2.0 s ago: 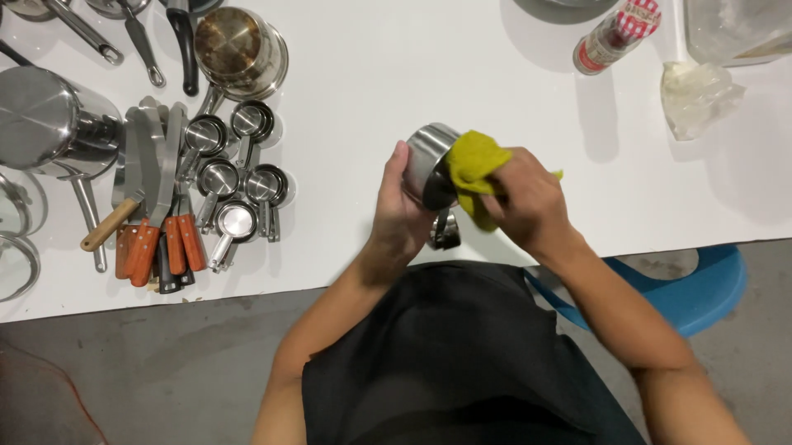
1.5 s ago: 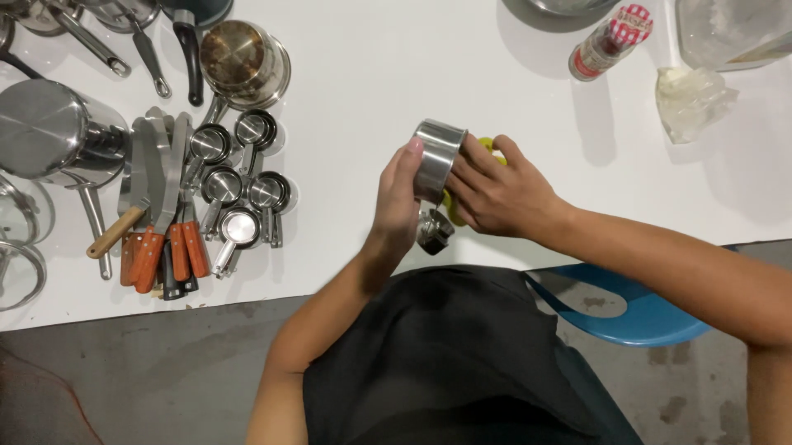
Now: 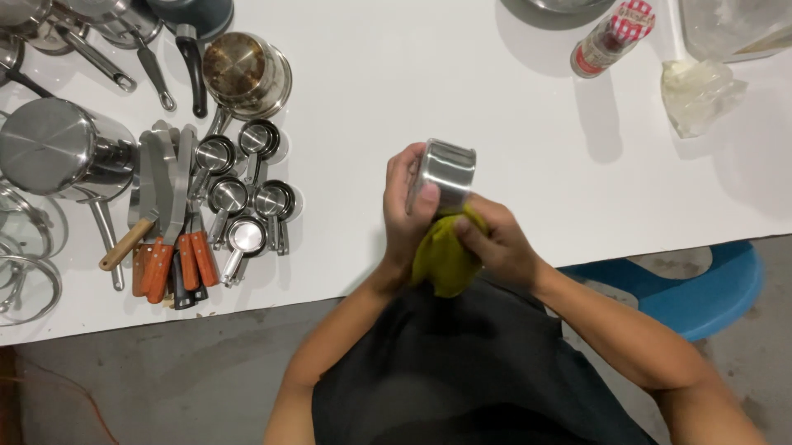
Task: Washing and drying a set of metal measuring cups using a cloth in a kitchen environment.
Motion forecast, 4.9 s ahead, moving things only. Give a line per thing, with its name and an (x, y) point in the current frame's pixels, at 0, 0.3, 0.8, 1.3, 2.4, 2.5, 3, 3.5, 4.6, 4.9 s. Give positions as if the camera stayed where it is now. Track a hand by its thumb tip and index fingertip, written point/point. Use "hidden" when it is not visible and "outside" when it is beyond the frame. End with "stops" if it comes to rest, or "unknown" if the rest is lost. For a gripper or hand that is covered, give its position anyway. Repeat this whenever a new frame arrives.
set of steel measuring cups on a ring: (445, 177) (455, 193) (461, 188) (447, 177) (445, 184) (453, 181) (493, 167) (493, 151) (580, 90) (583, 96)
yellow-green cloth: (445, 253) (478, 262) (467, 250) (456, 235) (490, 178) (484, 168) (492, 221) (533, 164) (504, 221) (515, 214)
left hand: (430, 183)/(431, 151) (456, 234)/(435, 147) (455, 179)/(463, 156) (416, 170)/(438, 148) (450, 189)/(479, 191) (453, 194)/(480, 196) (483, 201)/(493, 185) (477, 182)/(506, 200) (437, 178)/(444, 159) (454, 232)/(466, 189)
right hand: (455, 231)/(438, 223) (504, 177)/(461, 176) (454, 233)/(447, 212) (438, 242)/(435, 213) (489, 228)/(474, 191) (499, 192)/(484, 168) (519, 143)/(485, 146) (506, 186)/(531, 135) (582, 151)/(531, 155) (602, 144)/(555, 128)

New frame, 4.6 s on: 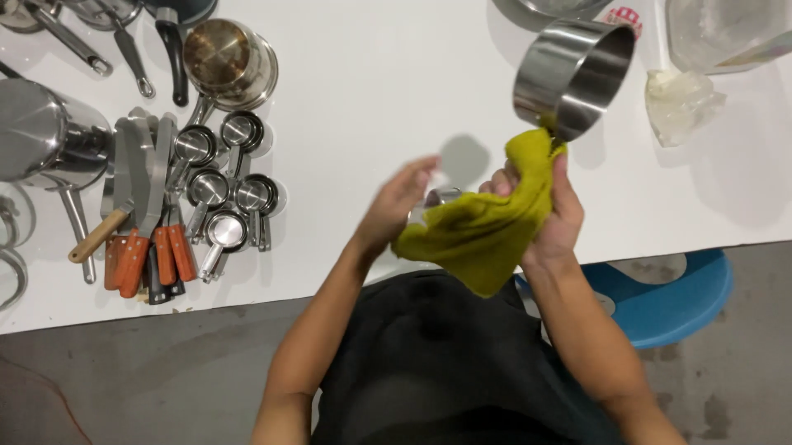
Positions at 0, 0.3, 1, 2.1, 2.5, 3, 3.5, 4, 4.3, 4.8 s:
set of steel measuring cups on a ring: (569, 93) (572, 99) (449, 191) (428, 164) (363, 160) (431, 164) (429, 170) (437, 187) (435, 186) (440, 176)
yellow-green cloth: (489, 222) (500, 216) (552, 258) (461, 239) (512, 239) (489, 138) (489, 187) (479, 156) (487, 183) (477, 154)
left hand: (423, 176)/(431, 156) (439, 232)/(452, 188) (452, 217)/(472, 180) (466, 208)/(424, 103) (310, 157)/(352, 93) (382, 133)/(450, 103) (374, 140)/(443, 114) (408, 157)/(467, 145) (403, 155)/(461, 142) (417, 149)/(449, 123)
right hand: (569, 155)/(518, 156) (588, 149)/(543, 130) (550, 225)/(547, 234) (472, 205)/(456, 212) (557, 234)/(520, 213) (477, 183)/(477, 117) (514, 160)/(509, 145) (470, 182)/(486, 138) (496, 212)/(506, 153) (464, 179)/(449, 163)

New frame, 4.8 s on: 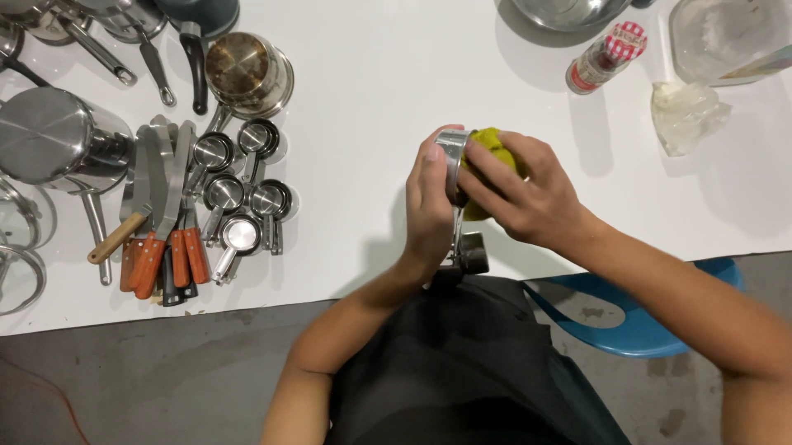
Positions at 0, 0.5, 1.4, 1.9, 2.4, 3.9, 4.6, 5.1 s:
set of steel measuring cups on a ring: (453, 179) (444, 174) (441, 157) (435, 163) (427, 176) (449, 178) (445, 202) (443, 191)
yellow-green cloth: (488, 158) (490, 147) (468, 213) (455, 230) (464, 162) (460, 245) (453, 227) (452, 252)
left hand: (431, 153)/(461, 130) (421, 138)/(467, 147) (421, 147)/(453, 136) (415, 151)/(449, 146) (413, 146)/(449, 153) (428, 161)/(459, 163) (427, 168)/(461, 180) (421, 164)/(456, 173)
right hand: (476, 182)/(461, 167) (482, 170)/(455, 163) (474, 195)/(446, 177) (452, 231)/(426, 192) (463, 195)/(433, 176) (454, 228)/(438, 209) (457, 235)/(453, 221) (438, 246)/(432, 205)

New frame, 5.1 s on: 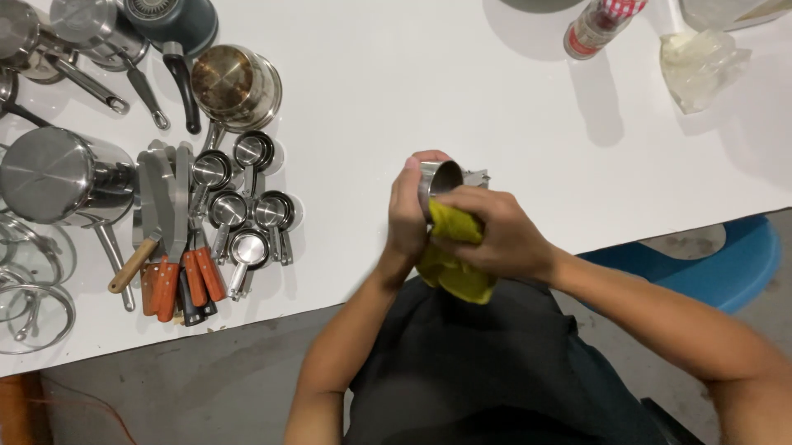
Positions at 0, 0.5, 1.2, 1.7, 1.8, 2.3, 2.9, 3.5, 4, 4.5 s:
set of steel measuring cups on a ring: (441, 187) (471, 184) (470, 188) (481, 183) (487, 182) (476, 164) (469, 178) (458, 166) (451, 181) (474, 164)
yellow-green cloth: (455, 251) (526, 188) (498, 176) (503, 156) (494, 148) (484, 208) (519, 249) (505, 199) (474, 193) (487, 198)
left hand: (413, 163)/(452, 166) (461, 200)/(459, 170) (480, 213)/(484, 193) (495, 221)/(492, 205) (496, 220)/(492, 204) (474, 203)/(473, 202) (475, 239)/(478, 218) (449, 195)/(462, 200) (434, 199)/(456, 208) (455, 192)/(470, 199)
right hand: (440, 246)/(429, 204) (523, 175)/(512, 146) (516, 177)/(494, 138) (529, 159)/(494, 125) (526, 141)/(478, 130) (508, 131)/(473, 150) (493, 183)/(472, 203) (522, 225)/(513, 167) (491, 145)/(449, 135) (493, 215)/(520, 143)

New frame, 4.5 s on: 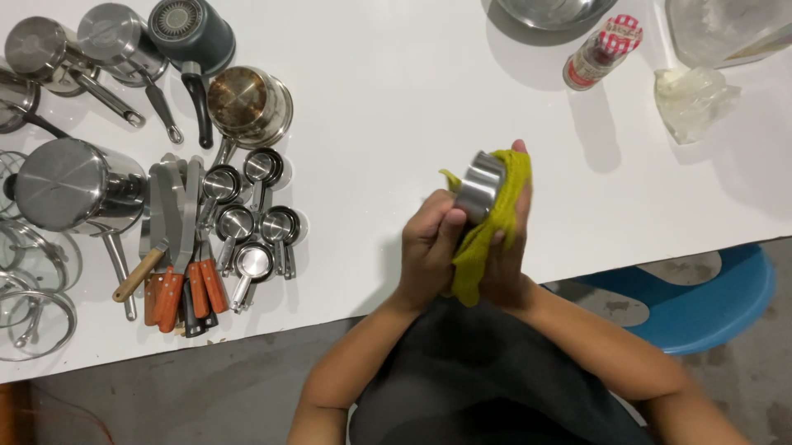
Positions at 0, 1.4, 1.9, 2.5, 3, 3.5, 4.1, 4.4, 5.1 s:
set of steel measuring cups on a ring: (479, 187) (445, 219) (475, 223) (444, 223) (382, 200) (425, 194) (448, 218) (456, 213) (484, 211)
yellow-green cloth: (491, 220) (522, 229) (508, 200) (486, 283) (443, 277) (483, 304) (472, 302) (465, 309) (499, 270)
left hand: (460, 213)/(474, 220) (391, 186)/(459, 179) (445, 186)/(486, 191) (429, 237)/(447, 197) (349, 172)/(400, 159) (353, 154)/(452, 147) (389, 169)/(462, 164) (423, 165)/(450, 185) (468, 238)/(458, 191)
right hand: (496, 236)/(523, 169) (513, 233)/(543, 181) (495, 217)/(478, 207) (476, 250)/(447, 234) (453, 289)/(441, 264) (474, 272)/(453, 272) (453, 266)/(437, 269) (449, 269)/(430, 261) (497, 228)/(484, 237)

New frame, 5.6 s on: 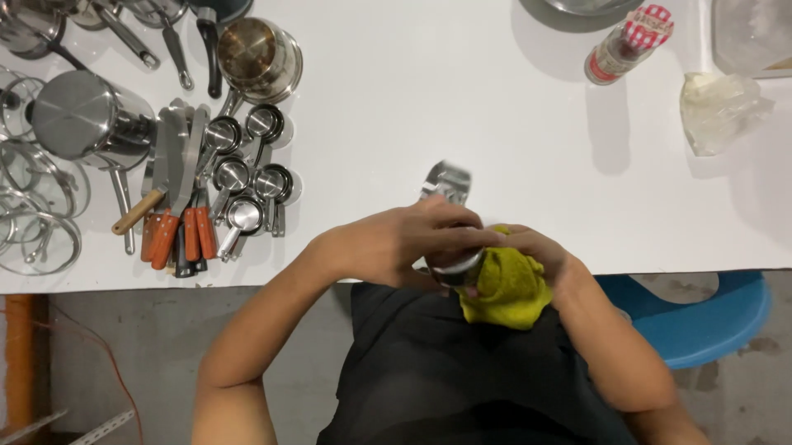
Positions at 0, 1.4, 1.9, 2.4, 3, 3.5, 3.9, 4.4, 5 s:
set of steel measuring cups on a ring: (452, 229) (410, 168) (426, 192) (440, 175) (409, 179) (432, 186) (442, 177) (451, 181) (442, 177)
yellow-green cloth: (505, 286) (498, 256) (548, 198) (470, 216) (592, 192) (533, 207) (558, 188) (486, 160) (467, 146)
left hand: (435, 289)/(497, 233) (364, 133)/(411, 121) (391, 153)/(441, 155) (431, 140)/(460, 154) (410, 125)/(439, 144) (413, 131)/(455, 152) (420, 125)/(447, 147) (435, 140)/(479, 150) (422, 131)/(447, 148)
right hand: (496, 233)/(465, 241) (513, 230)/(491, 231) (566, 195)/(556, 185) (481, 256)/(492, 176) (641, 187)/(599, 144) (537, 172)/(555, 153) (577, 173)/(589, 153) (482, 184)/(461, 185) (475, 184)/(450, 169)

